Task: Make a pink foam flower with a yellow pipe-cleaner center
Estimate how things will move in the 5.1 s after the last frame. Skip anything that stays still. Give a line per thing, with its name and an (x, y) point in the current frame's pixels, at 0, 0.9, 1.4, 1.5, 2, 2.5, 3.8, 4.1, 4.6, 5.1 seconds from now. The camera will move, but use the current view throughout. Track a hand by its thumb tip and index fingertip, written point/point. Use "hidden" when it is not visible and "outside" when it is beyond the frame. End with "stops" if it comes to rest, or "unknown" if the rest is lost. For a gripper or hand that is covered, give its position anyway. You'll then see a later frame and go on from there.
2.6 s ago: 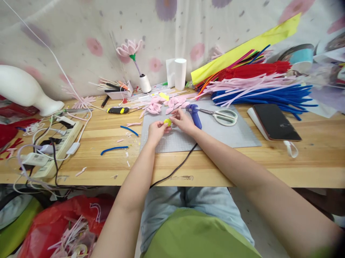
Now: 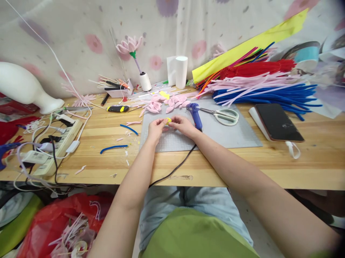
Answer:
right hand: (167, 124)/(169, 123) (167, 123)/(171, 123) (172, 120)/(173, 116) (171, 120)/(173, 117) (169, 121)/(172, 116) (169, 123)/(175, 117) (170, 125)/(177, 117) (169, 125)/(175, 117) stops

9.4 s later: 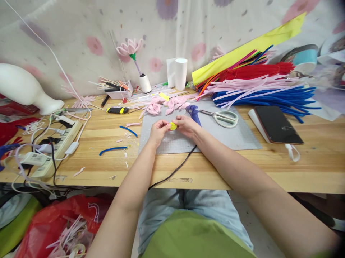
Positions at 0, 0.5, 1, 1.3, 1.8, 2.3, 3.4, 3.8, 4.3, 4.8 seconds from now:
yellow pipe-cleaner coil: (173, 126) (169, 122) (169, 125) (169, 124) (163, 124) stops
blue hot glue gun: (194, 114) (194, 114) (194, 114) (194, 114) (194, 114) (194, 114) (212, 106) (166, 115) (122, 120) (124, 122)
left hand: (174, 124)/(169, 126) (169, 120)/(167, 124) (169, 121)/(167, 124) (169, 120)/(167, 124) (157, 123)/(157, 122) (172, 129)/(167, 120) (175, 122)/(172, 113) (173, 119)/(169, 118) (129, 122)/(126, 124) (132, 125)/(129, 125)
right hand: (171, 122)/(178, 119) (170, 122)/(178, 116) (170, 124)/(177, 118) (170, 124)/(178, 118) (175, 123)/(173, 121) (203, 127)/(203, 126) (201, 115)/(203, 110) (170, 136)/(166, 122) (191, 121)/(188, 118) (192, 122)/(189, 121)

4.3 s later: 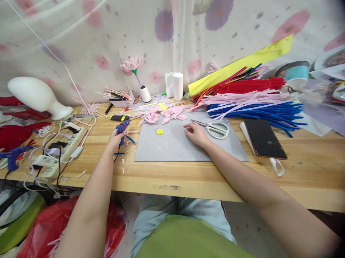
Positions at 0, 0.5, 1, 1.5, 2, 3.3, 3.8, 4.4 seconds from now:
yellow pipe-cleaner coil: (160, 132) (160, 132) (160, 132) (160, 128) (168, 126) (174, 125) stops
left hand: (128, 130)/(126, 131) (131, 132)/(129, 132) (144, 130)/(136, 120) (158, 128)/(159, 129) (165, 122)/(167, 121) (172, 125)/(168, 124) (168, 120)/(167, 119) (151, 106)/(149, 108)
right hand: (186, 131)/(183, 128) (187, 131)/(184, 130) (187, 132)/(184, 130) (182, 125)/(178, 120) (173, 123)/(172, 121) (170, 125)/(176, 122) (176, 121)/(177, 121) (175, 111)/(176, 115)

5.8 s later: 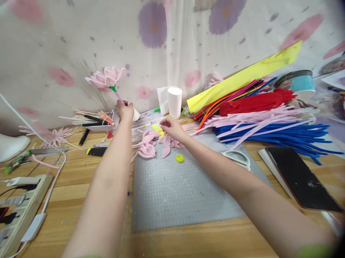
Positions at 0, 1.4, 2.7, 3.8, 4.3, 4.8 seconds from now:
white thread spool: (133, 114) (129, 174) (157, 196) (173, 187) (147, 190) (130, 189)
pink flower with stem: (106, 79) (203, 177) (213, 247) stops
left hand: (131, 104)/(126, 102) (111, 166)/(113, 164) unknown
right hand: (162, 127)/(160, 125) (201, 159)/(204, 160) (151, 206)/(149, 166) (171, 180)/(167, 178) (165, 193)/(164, 184) (188, 198)/(193, 196)

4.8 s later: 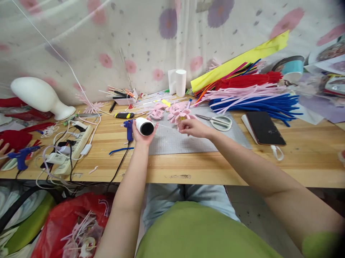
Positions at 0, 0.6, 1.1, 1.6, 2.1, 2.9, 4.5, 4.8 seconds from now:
white thread spool: (144, 127) (149, 143) (151, 138) (149, 137) (147, 144) (153, 137) hidden (148, 127)
left hand: (135, 118)/(146, 118) (156, 147)/(157, 137) (160, 138)/(156, 131) (157, 127)/(153, 129) (155, 141)/(155, 137) (159, 133)/(156, 129) unknown
right hand: (180, 132)/(183, 131) (295, 63)/(290, 64) (229, 102)/(222, 94) (161, 139)/(164, 139) (250, 74)/(243, 80) (165, 125)/(169, 128) (232, 127)/(235, 127) (207, 115)/(209, 114)

